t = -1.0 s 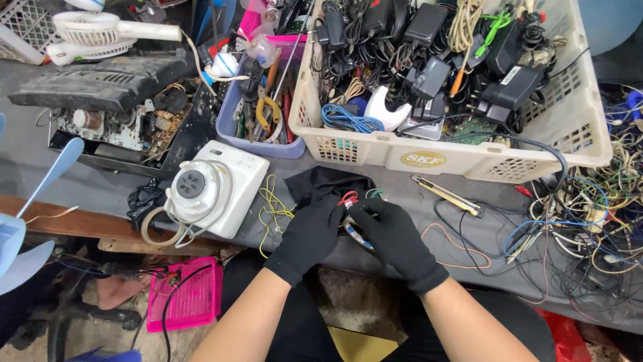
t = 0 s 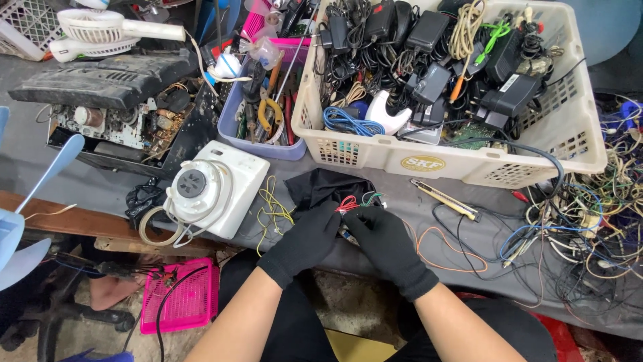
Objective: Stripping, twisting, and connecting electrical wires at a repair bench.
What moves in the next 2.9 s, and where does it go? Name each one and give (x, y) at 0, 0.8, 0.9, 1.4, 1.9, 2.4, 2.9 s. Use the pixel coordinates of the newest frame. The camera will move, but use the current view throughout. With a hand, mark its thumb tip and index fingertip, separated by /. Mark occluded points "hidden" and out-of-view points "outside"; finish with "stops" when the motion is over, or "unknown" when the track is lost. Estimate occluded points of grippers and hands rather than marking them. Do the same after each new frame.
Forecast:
small circuit assembly with red and green wires: (352, 211) (354, 210) (354, 210) (354, 210) (355, 209) (359, 211) (367, 218)
left hand: (347, 224)/(339, 200) (348, 221)/(345, 202) (346, 218)/(341, 198) (348, 215)/(347, 199) (360, 213)/(351, 200) (350, 216)/(347, 202) (354, 210)/(352, 211)
right hand: (348, 209)/(343, 215) (351, 207)/(345, 215) (351, 207)/(345, 216) (349, 209)/(347, 215) (342, 217)/(344, 215) (347, 229)/(351, 219) (366, 225)/(356, 199)

